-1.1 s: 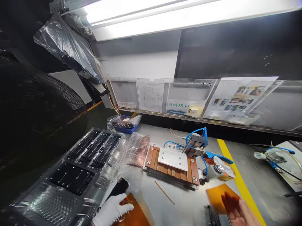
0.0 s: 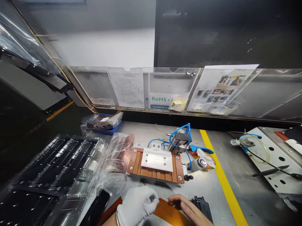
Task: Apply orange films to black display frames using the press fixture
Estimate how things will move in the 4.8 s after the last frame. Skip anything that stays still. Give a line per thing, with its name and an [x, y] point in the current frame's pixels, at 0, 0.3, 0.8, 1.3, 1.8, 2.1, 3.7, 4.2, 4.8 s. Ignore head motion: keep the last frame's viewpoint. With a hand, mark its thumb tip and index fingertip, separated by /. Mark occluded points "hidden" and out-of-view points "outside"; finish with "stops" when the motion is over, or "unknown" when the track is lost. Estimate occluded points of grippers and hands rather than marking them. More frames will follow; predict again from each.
orange translucent film: [170, 213] [163, 183] [158, 162] stops
black display frame: [203, 209] [203, 209] [203, 209] [203, 209] [203, 209] [203, 209] [157, 181] [156, 169] [156, 167]
left hand: [155, 199]/[156, 202] [145, 171]/[143, 174] [144, 157]/[141, 160] [144, 157]/[141, 158] [144, 156]/[142, 158] [144, 156]/[142, 158] [153, 189]/[148, 182] [152, 183]/[152, 178] [152, 179]/[154, 176]
right hand: [178, 202]/[169, 203] [184, 181]/[182, 190] [170, 159]/[175, 168] [170, 157]/[175, 165] [175, 157]/[179, 164] [190, 179]/[190, 177] unknown

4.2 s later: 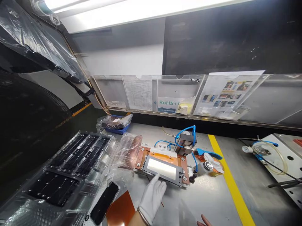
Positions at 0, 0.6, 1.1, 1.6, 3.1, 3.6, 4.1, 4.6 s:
black display frame: [162, 169] [163, 166] [163, 159] [164, 159] [162, 193] [166, 202] [165, 201] [165, 209]
left hand: [157, 178]/[158, 174] [157, 174]/[159, 172] [158, 167]/[160, 166] [165, 167]/[165, 159] [135, 180]/[139, 180] [144, 198]/[146, 190] [162, 218]/[167, 211] [137, 202]/[140, 206]

